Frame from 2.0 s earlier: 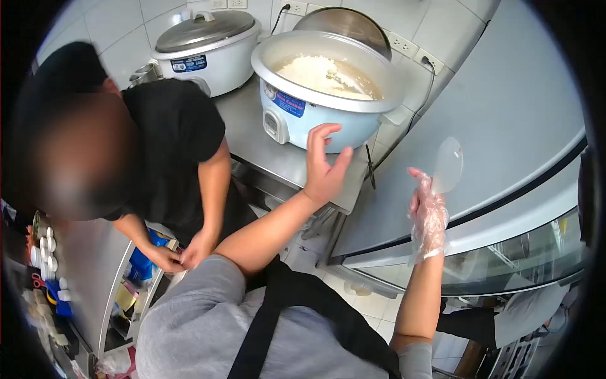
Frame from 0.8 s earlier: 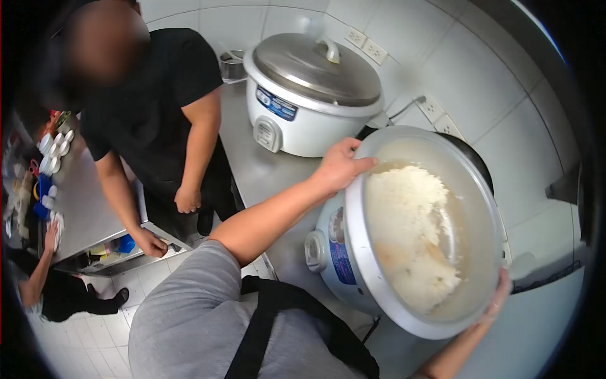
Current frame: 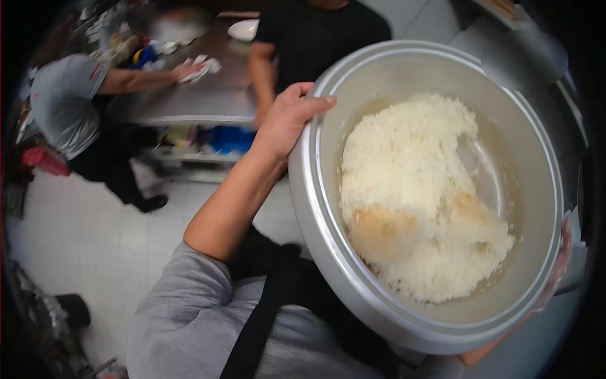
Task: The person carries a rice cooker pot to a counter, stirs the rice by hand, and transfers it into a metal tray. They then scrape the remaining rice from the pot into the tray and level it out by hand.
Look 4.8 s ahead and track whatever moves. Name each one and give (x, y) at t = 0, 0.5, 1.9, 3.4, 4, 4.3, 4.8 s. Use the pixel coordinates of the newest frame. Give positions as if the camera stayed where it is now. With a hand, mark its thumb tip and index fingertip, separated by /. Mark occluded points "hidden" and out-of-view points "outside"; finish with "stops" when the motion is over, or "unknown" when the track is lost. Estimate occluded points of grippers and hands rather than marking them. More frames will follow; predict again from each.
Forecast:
large metal rice cooker pot: (428, 194) (423, 222) hidden hidden hidden hidden hidden
left hand: (332, 100)/(332, 94) (286, 211)/(291, 224) unknown
right hand: (562, 223)/(550, 210) (501, 195)/(495, 187) unknown

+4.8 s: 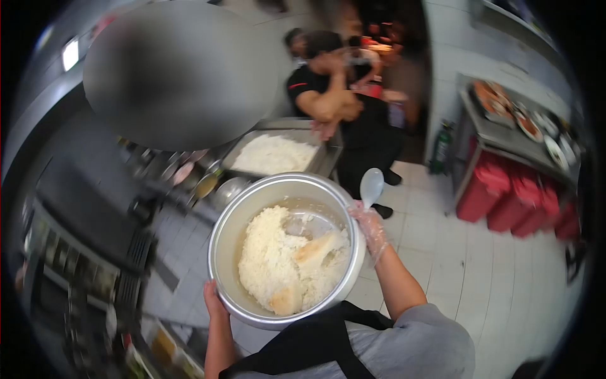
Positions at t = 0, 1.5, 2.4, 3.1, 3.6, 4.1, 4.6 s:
large metal rice cooker pot: (286, 250) (265, 267) (256, 262) (259, 261) (262, 259) (250, 252) (262, 254)
translucent plastic rice paddle: (370, 189) (306, 327) (295, 346) (279, 342) (278, 342) (233, 327) (230, 334)
stacked steel bowls: (230, 192) (230, 192) (230, 192) (244, 214) (227, 217) (233, 162) (286, 153)
left hand: (213, 282)/(215, 281) (203, 232)/(208, 236) (208, 241)/(213, 243) (220, 227)/(224, 230) (196, 222)/(197, 224) (200, 173)/(205, 171) (250, 157)/(255, 157)
right hand: (348, 209)/(353, 204) (288, 307)/(314, 306) (276, 316)/(301, 322) (272, 315)/(288, 310) (271, 315)/(289, 310) (229, 301)/(258, 314) (236, 311)/(256, 317)

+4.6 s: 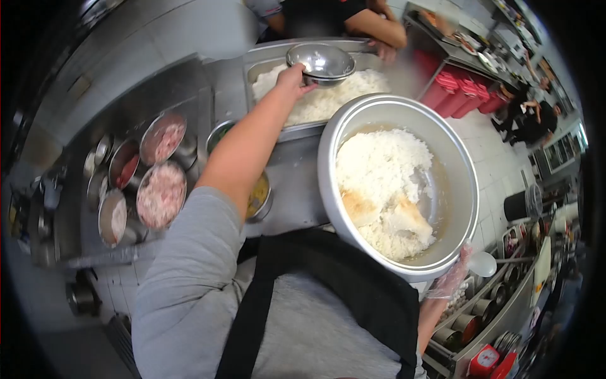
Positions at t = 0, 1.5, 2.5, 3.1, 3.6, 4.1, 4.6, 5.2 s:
large metal rice cooker pot: (398, 188) (458, 248) hidden hidden (402, 253) (404, 229) (401, 215) (393, 201)
translucent plastic rice paddle: (479, 264) (440, 219) hidden hidden hidden hidden (420, 226) (424, 221)
stacked steel bowls: (321, 63) hidden hidden hidden hidden hidden (357, 70) (357, 70)
white plastic rice paddle: hidden hidden (324, 241) (318, 242) (331, 268) (361, 329) (248, 139) hidden
left hand: (305, 67)/(303, 68) (341, 97)/(347, 79) (328, 244)/(331, 233) (326, 243)/(326, 234) (340, 254)/(337, 251) (345, 327)/(361, 328) (260, 190)/(263, 169) (280, 143)/(278, 138)
right hand: (466, 246)/(465, 239) (458, 251)/(473, 243) (438, 295)/(449, 293) (436, 284)/(445, 282) (436, 258)/(446, 261) (424, 273)/(443, 256) (422, 274)/(442, 256) (427, 279)/(438, 266)

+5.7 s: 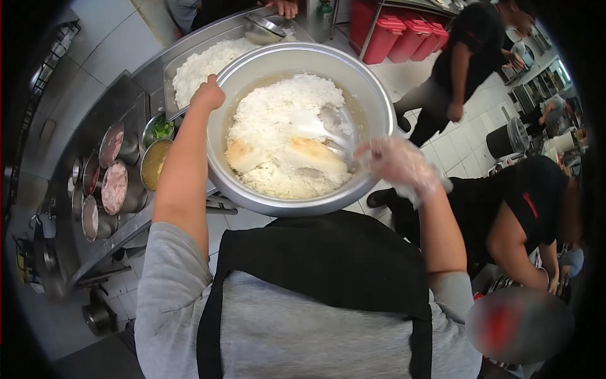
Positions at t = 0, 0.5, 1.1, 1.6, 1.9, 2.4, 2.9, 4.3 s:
large metal rice cooker pot: (298, 130) (296, 129) (289, 119) (291, 125) (289, 125) (304, 124) (306, 118) (286, 125)
translucent plastic rice paddle: (322, 133) (329, 114) (333, 129) hidden hidden hidden hidden hidden
left hand: (218, 90)/(213, 76) (229, 77)/(225, 68) (226, 69)/(224, 67) (227, 71)/(221, 70) (226, 70)/(222, 71) stops
right hand: (367, 162)/(364, 159) (343, 127)/(343, 123) (305, 69)/(306, 81) (273, 146)/(252, 127) (275, 136)/(256, 120) (274, 127)/(266, 116) (253, 131)/(251, 124) (251, 145)/(245, 146)

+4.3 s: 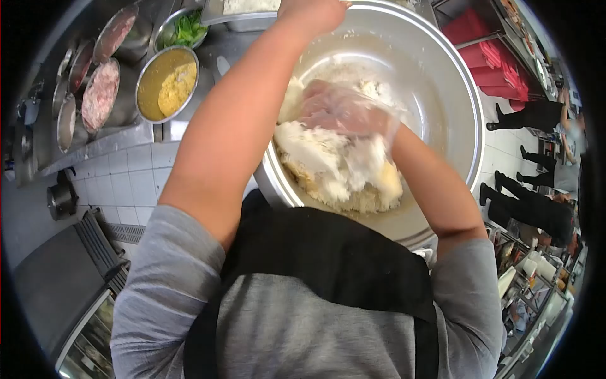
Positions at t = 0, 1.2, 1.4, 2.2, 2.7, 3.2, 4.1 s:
large metal rice cooker pot: (369, 123) (382, 128) (382, 126) (374, 125) (370, 106) (371, 108) (375, 127)
left hand: (342, 3)/outside (348, 4)/outside (349, 4)/outside (347, 6)/(334, 1) (343, 13)/(342, 8) (342, 18)/(340, 12) (349, 8)/(335, 1)
right hand: (314, 127)/(303, 119) (371, 141)/(378, 135) (364, 133)/(378, 136) (321, 72)/(316, 63) (353, 148)/(343, 137) (325, 77)/(327, 54) (371, 159)/(359, 145)

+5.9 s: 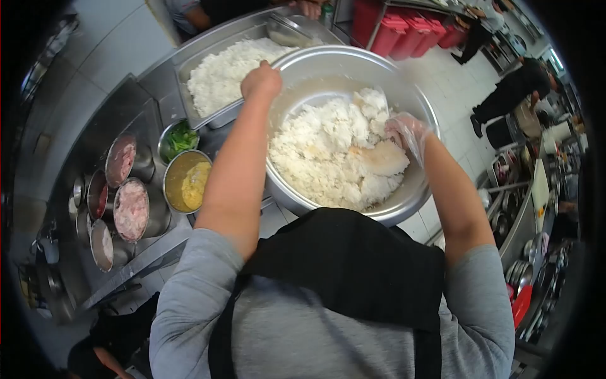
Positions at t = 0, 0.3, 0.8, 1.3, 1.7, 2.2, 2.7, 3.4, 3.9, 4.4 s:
large metal rice cooker pot: (348, 135) (349, 134) (337, 135) (328, 141) (336, 137) (334, 137) (337, 137) (339, 137) (335, 137) (333, 137)
translucent plastic rice paddle: hidden (405, 121) (368, 50) hidden hidden hidden hidden hidden hidden hidden
left hand: (276, 71)/(264, 70) (277, 69)/(266, 68) (277, 76)/(274, 58) (274, 74)/(267, 67) stops
right hand: (391, 126)/(386, 119) (410, 119)/(410, 113) (411, 60)/(397, 49) (196, 109)/(199, 106) (291, 56)/(289, 57) (284, 165)/(278, 163) (310, 177)/(294, 165) (353, 116)/(353, 106) (319, 122)/(319, 118) (291, 136)/(286, 110)

